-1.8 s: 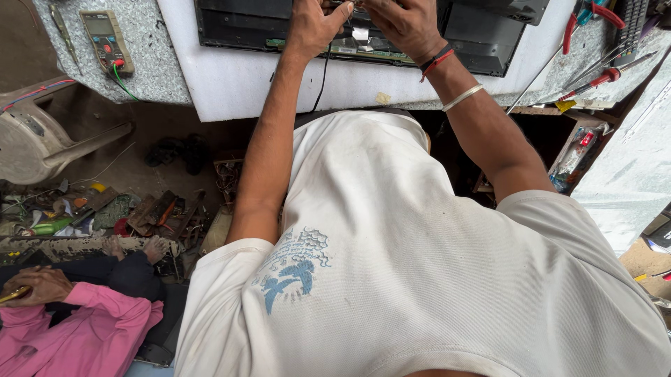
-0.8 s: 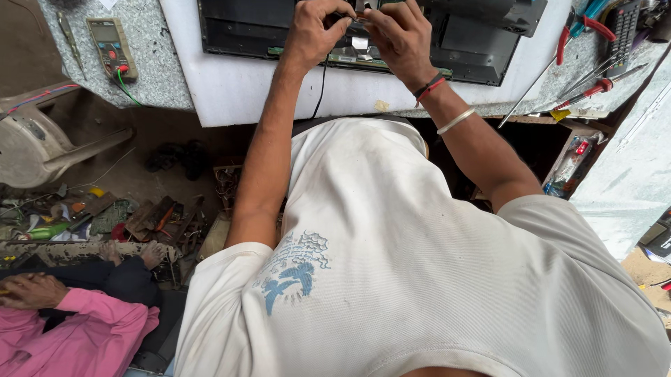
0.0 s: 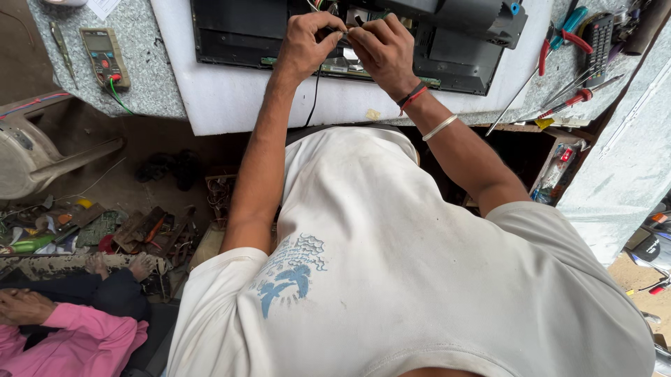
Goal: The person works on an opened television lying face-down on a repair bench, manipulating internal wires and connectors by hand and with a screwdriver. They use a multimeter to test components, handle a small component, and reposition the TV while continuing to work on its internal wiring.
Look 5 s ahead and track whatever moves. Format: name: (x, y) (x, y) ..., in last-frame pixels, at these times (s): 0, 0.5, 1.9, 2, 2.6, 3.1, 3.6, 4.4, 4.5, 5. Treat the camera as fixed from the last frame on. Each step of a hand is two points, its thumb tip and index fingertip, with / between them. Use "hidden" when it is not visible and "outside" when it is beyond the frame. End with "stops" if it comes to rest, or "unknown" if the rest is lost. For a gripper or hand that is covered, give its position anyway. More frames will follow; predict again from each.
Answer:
black cable with spliced wire ends: (318, 81) (317, 79) (319, 75) (318, 75) (320, 72) (327, 67) (328, 66) (332, 61) stops
left hand: (344, 28)/(347, 25) (344, 30)/(347, 25) (349, 24)/(352, 21) (350, 24)/(352, 21) (349, 23)/(351, 19) (355, 15)/(351, 4) (349, 12)/(348, 8) outside outside outside
right hand: (351, 38)/(353, 30) (353, 41)/(354, 28) (347, 35)/(351, 25) (348, 36)/(351, 31) (354, 28)/(356, 36) (359, 13)/(355, 23) (348, 19)/(347, 19) (350, 16)/(353, 12) (350, 17)/(353, 13) (351, 10)/(352, 6)

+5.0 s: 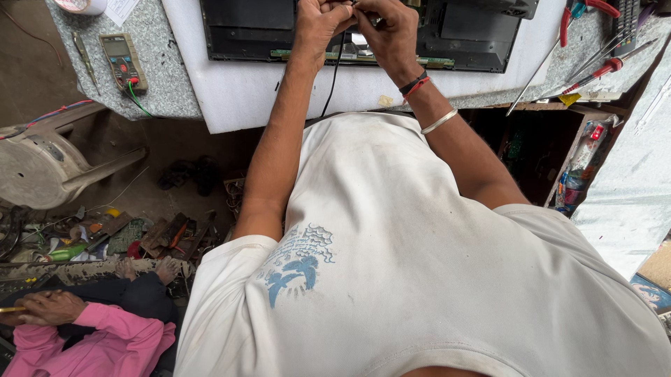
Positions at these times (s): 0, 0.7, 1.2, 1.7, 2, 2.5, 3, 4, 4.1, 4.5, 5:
left hand: outside (361, 5)/(363, 2) (361, 6)/(362, 6) (351, 9)/(350, 14) (349, 13)/(348, 20) (345, 16)/(343, 21) (354, 10)/(354, 10) (356, 9)/(356, 10) stops
right hand: (355, 10)/(357, 5) (351, 10)/(355, 16) (355, 9)/(356, 19) (361, 14)/(358, 9) (352, 23)/(352, 13) (350, 23)/(345, 9) (357, 14)/(355, 14) (361, 22)/(361, 15) (357, 22)/(360, 16) (366, 20)/(368, 12) (359, 26)/(360, 25)

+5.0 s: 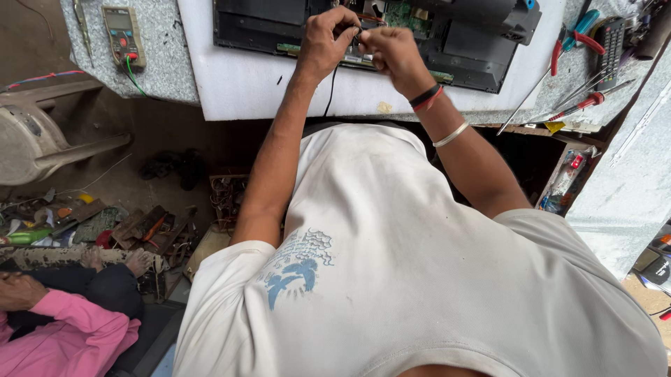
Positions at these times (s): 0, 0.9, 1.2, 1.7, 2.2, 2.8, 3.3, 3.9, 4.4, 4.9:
black cable with spliced wire ends: (333, 76) (334, 75) (336, 75) (339, 67) (343, 65) (316, 67) (316, 70) (325, 69) (331, 71) (332, 68)
red-handled cutting pliers: (567, 41) (567, 41) (567, 41) (567, 41) (567, 41) hidden hidden (408, 47) (344, 44) (348, 40)
left hand: (365, 20)/(363, 16) (368, 22)/(367, 17) (369, 21)/(367, 14) outside outside outside (284, 0)/outside (315, 8)/(318, 9) (330, 2)/(334, 3) (333, 5)/outside
right hand: (361, 37)/(362, 36) (359, 24)/(364, 29) (365, 25)/(366, 27) (362, 7)/(361, 27) (355, 9)/(355, 9) (376, 12)/(381, 3) unknown

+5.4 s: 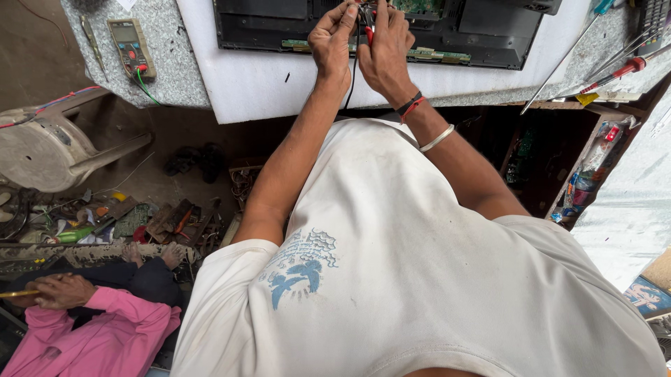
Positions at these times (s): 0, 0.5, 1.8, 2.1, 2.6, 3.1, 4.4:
black cable with spliced wire ends: (355, 58) (353, 55) (346, 69) stops
red-handled cutting pliers: (370, 26) (440, 12) hidden hidden hidden hidden hidden
left hand: outside outside (256, 138)/(253, 133) (258, 178)/(255, 179) (265, 209)/(264, 211) (275, 203)/(275, 204) (249, 196)/(238, 195)
right hand: (365, 45)/outside outside (259, 152)/(258, 151) (251, 194)/(251, 193) (270, 227)/(266, 223) (275, 166)/(275, 163) (265, 159)/(263, 157)

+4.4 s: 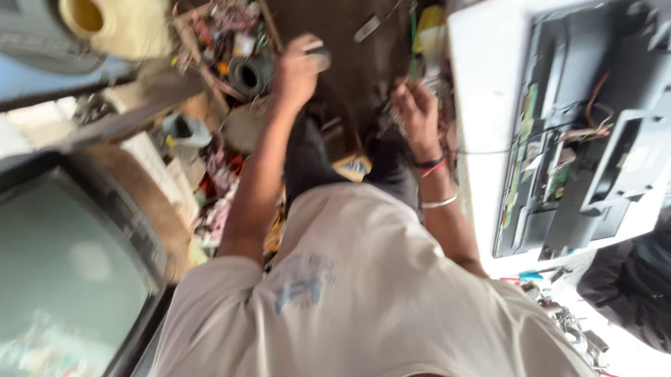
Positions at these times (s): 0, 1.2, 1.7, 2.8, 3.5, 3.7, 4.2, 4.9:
black cable with spliced wire ends: (511, 150) (511, 150) hidden (498, 146) (551, 164) (552, 162) (523, 145) (555, 143)
roll of black electrical tape: (319, 59) (570, 218) (559, 218) (523, 203) (616, 159) (617, 157) (624, 179) (611, 154)
left hand: (314, 60)/(315, 45) (573, 199)/(568, 196) (556, 209)/(549, 204) (483, 161)/(481, 153) (581, 164)/(584, 158) (589, 164)/(588, 157) (593, 130)/(589, 132) (605, 158)/(586, 159)
right hand: (398, 87)/(394, 82) (563, 237)/(576, 228) (546, 219)/(552, 224) (519, 204)/(516, 200) (601, 148)/(612, 152) (598, 147)/(610, 152) (612, 165)/(619, 171) (592, 156)/(614, 158)

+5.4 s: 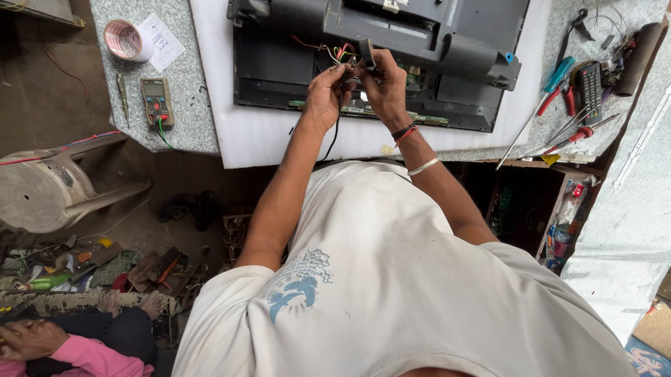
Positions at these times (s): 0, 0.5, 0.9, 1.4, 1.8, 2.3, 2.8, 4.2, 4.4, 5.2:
roll of black electrical tape: (367, 54) (380, 42) (374, 43) (365, 54) (367, 37) (377, 52) (367, 77) (366, 63) stops
left hand: (344, 57)/(352, 57) (354, 51)/(358, 49) (362, 70)/(360, 63) (351, 61)/(353, 57) (347, 56)/(349, 49) (343, 61)/(346, 59) (354, 66)/(355, 61) (371, 70)/(370, 71) (365, 65)/(364, 67) (367, 69)/(365, 73)
right hand: (357, 64)/(362, 57) (357, 53)/(365, 47) (354, 50)/(362, 43) (350, 60)/(357, 51) (348, 49)/(356, 39) (376, 59)/(366, 58) (364, 89)/(363, 93) (381, 46)/(350, 52) (375, 45)/(359, 63) (392, 54)/(351, 70)

